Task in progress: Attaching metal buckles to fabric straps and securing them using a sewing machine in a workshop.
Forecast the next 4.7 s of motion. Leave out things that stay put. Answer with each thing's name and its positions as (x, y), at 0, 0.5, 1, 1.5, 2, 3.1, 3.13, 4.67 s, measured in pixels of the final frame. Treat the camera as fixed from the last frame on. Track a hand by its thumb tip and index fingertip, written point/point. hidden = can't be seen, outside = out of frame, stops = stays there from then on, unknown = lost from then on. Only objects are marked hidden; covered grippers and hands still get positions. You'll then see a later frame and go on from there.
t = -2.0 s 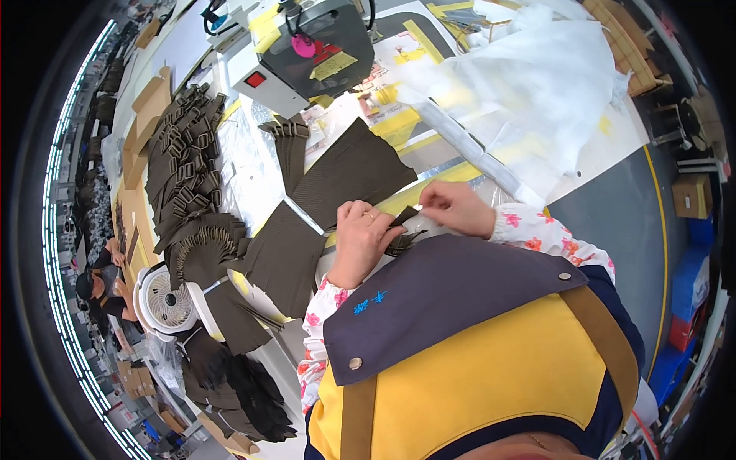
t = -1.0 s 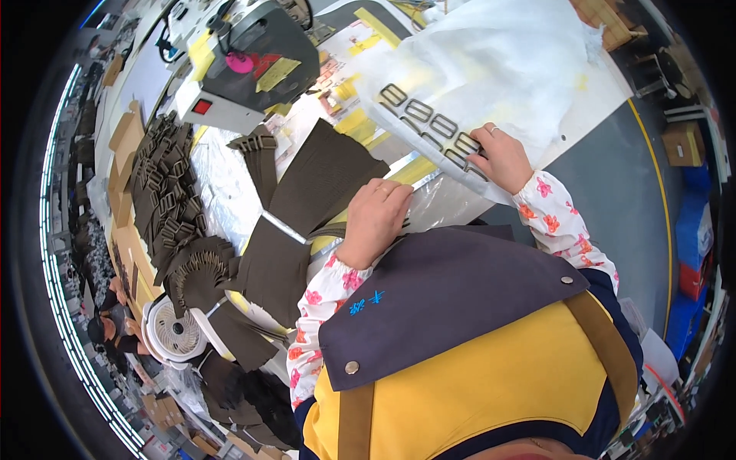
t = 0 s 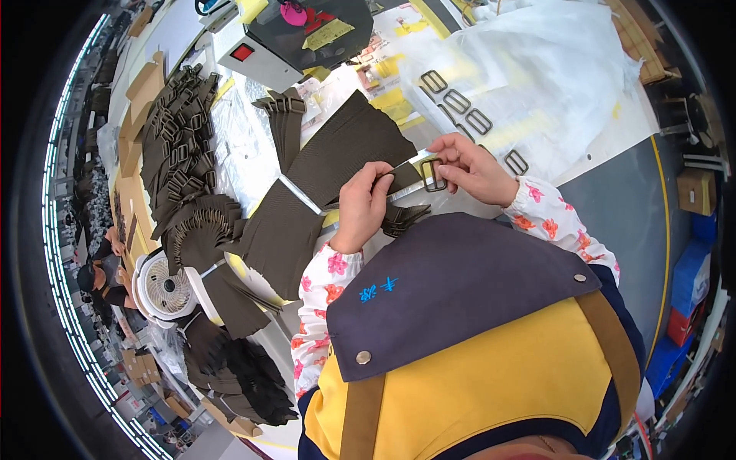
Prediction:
metal slider buckle: (434, 175) (413, 174) (409, 185) (395, 187) (373, 182) hidden hidden hidden
metal slider buckle: (516, 162) (516, 162) (516, 162) (516, 162) (516, 162) (516, 162) (517, 162) (409, 175)
olive webbing strap: (403, 176) (396, 183) (395, 190) (402, 186) (388, 198) hidden hidden hidden
left hand: (387, 176)/(387, 171) (382, 181)/(381, 176) (380, 183)/(381, 178) (385, 180)/(386, 173) (380, 201)/(379, 194) (414, 214)/(410, 209) (409, 203)/(405, 195) (387, 174)/(387, 169)
right hand: (441, 165)/(432, 150) (410, 163)/(404, 158) (404, 175)/(397, 172) (393, 182)/(393, 176) (377, 185)/(381, 184) (512, 167)/(515, 154) (512, 167)/(515, 153) (414, 170)/(407, 172)

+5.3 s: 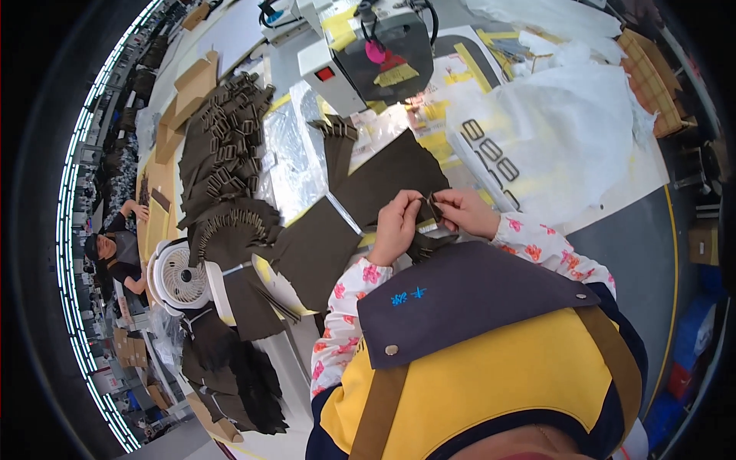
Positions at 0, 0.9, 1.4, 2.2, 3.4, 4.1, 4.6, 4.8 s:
metal slider buckle: (434, 207) (405, 219) hidden hidden hidden hidden hidden hidden
metal slider buckle: (507, 169) (507, 169) (507, 169) (491, 167) (406, 220) (384, 222) hidden hidden
olive webbing strap: (425, 210) (401, 224) (439, 223) (412, 254) hidden hidden hidden hidden
olive webbing strap: hidden hidden hidden (408, 205) (413, 218) (383, 224) (421, 228) hidden
left hand: (414, 200)/(415, 196) (395, 224)/(391, 223) (427, 230)/(420, 223) (400, 230)/(396, 210) (396, 216)/(397, 208) (381, 227)/(376, 225) (411, 243)/(406, 232) (413, 252)/(413, 245)
right hand: (435, 201)/(425, 202) (410, 227)/(414, 224) (457, 226)/(459, 224) (497, 164)/(493, 168) (411, 217)/(408, 217) (394, 233)/(396, 231) (442, 227)/(442, 223) (514, 192)/(516, 185)

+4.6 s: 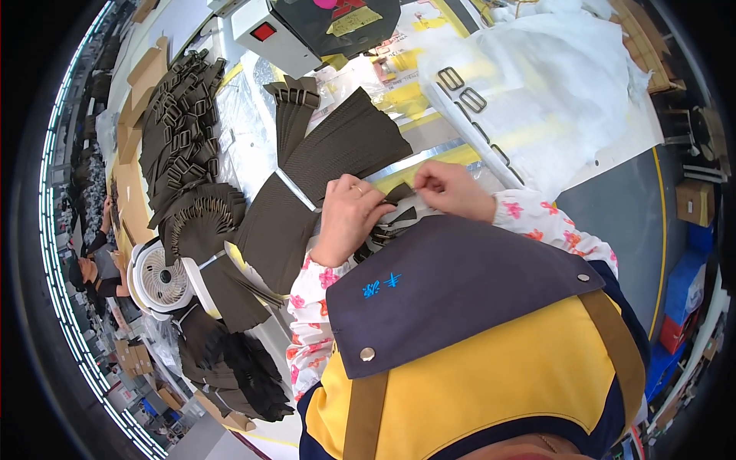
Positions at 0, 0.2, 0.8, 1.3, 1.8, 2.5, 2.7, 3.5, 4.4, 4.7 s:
metal slider buckle: (500, 154) (497, 151) (497, 156) (494, 133) (387, 188) (360, 194) (355, 193) hidden hidden hidden
metal slider buckle: (473, 100) (473, 100) (473, 100) (473, 100) (473, 100) (473, 100) (473, 100) (480, 111) (479, 91) (448, 111)
olive webbing strap: hidden hidden hidden hidden (389, 189) (355, 198) (355, 198) hidden hidden hidden
left hand: (389, 211)/(381, 199) (391, 221)/(391, 213) (398, 176)/(398, 152) (393, 175)/(393, 165) (377, 178)/(380, 176) (347, 200)/(338, 201) (352, 198)/(343, 200) (383, 176)/(371, 150) (365, 159)/(359, 137) (357, 163)/(358, 144)
right hand: (422, 189)/(422, 185) (502, 145)/(503, 138) (499, 155)/(499, 145) (503, 128)/(499, 121) (386, 178)/(387, 178) (367, 195)/(373, 193) (367, 201)/(372, 197) (493, 120)/(493, 110) (488, 92)/(482, 90) (456, 112)/(448, 110)

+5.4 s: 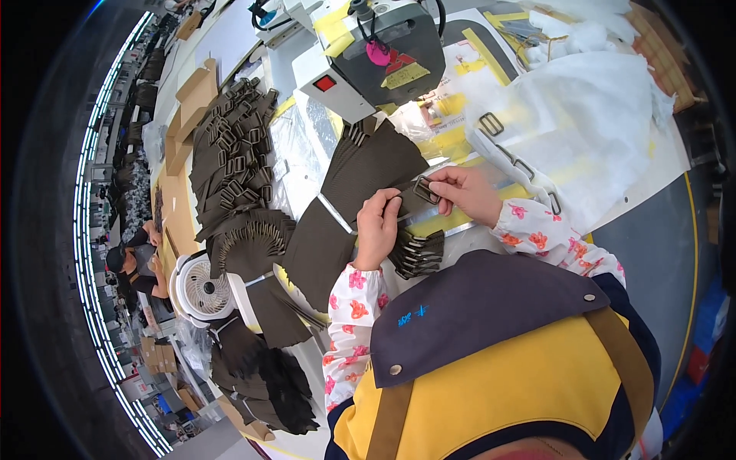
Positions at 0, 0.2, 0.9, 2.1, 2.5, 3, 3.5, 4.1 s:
metal slider buckle: (427, 190) (417, 196) (403, 207) hidden hidden hidden hidden hidden
metal slider buckle: (491, 124) (491, 124) (491, 124) (491, 124) (491, 126) (492, 129) (473, 166) (410, 202)
olive webbing strap: (411, 198) (404, 204) (408, 205) (423, 203) (433, 230) stops
olive webbing strap: hidden hidden hidden hidden hidden (428, 198) (435, 201) (409, 205)
left hand: (395, 198)/(395, 193) (393, 203)/(395, 199) (388, 201)/(393, 198) (411, 219)/(404, 210) (416, 208)/(412, 190) (415, 205)/(418, 194) (427, 202)/(428, 190) (392, 191)/(398, 193)
right hand: (433, 185)/(426, 185) (421, 193)/(419, 196) (415, 204)/(411, 204) (440, 201)/(443, 195) (493, 134)/(498, 124) (500, 133)/(498, 133) (476, 169)/(477, 163) (409, 195)/(410, 200)

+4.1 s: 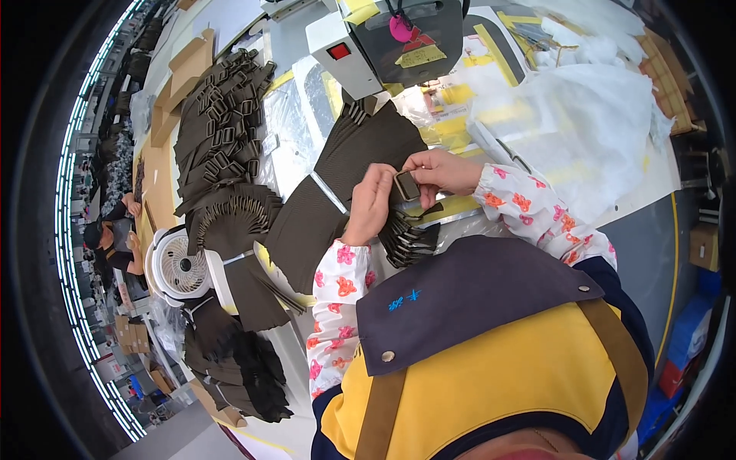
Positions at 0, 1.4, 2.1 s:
olive webbing strap: (404, 189) (408, 182) (421, 223)
left hand: (388, 172)/(393, 175) (410, 199)/(397, 195) (405, 188)/(405, 162)
right hand: (405, 178)/(405, 183) (439, 187)/(439, 181) (518, 168)/(524, 163)

